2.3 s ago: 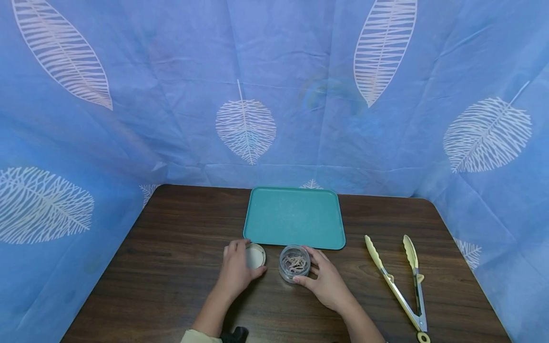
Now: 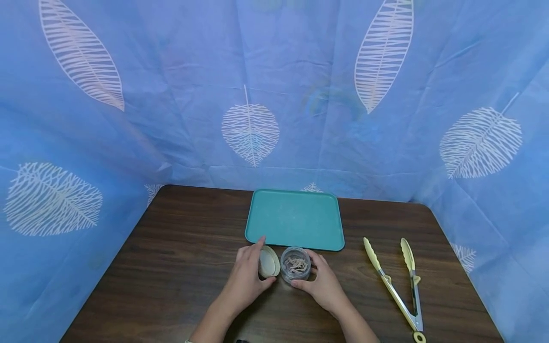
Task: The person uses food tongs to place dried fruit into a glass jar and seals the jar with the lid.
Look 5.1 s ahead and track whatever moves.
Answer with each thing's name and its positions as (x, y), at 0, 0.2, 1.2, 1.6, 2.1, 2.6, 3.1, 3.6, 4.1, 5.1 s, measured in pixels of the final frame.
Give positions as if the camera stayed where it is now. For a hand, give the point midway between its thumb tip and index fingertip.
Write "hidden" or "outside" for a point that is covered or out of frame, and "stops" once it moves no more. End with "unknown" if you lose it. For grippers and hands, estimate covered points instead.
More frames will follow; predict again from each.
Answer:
clear glass jar with dried fruit: (295, 265) (296, 267) (302, 273) (302, 275) stops
round cream jar lid: (268, 262) (271, 263) (282, 268) (284, 272) (285, 275) stops
left hand: (276, 258) (280, 257) (292, 263) (295, 267) (295, 273) (297, 277) (294, 278) (291, 268) (292, 271) (295, 274)
right hand: (302, 266) (302, 267) (301, 271) (300, 273) (299, 276) (301, 274) (303, 272) (302, 273) stops

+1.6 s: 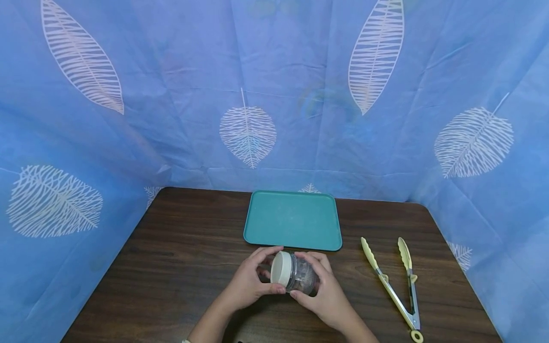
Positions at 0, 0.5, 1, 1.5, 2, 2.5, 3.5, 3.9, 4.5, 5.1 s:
round cream jar lid: (281, 271) (283, 274) (284, 276) (284, 274) (283, 273) (281, 274) (283, 275) (283, 269) (290, 264) (294, 267)

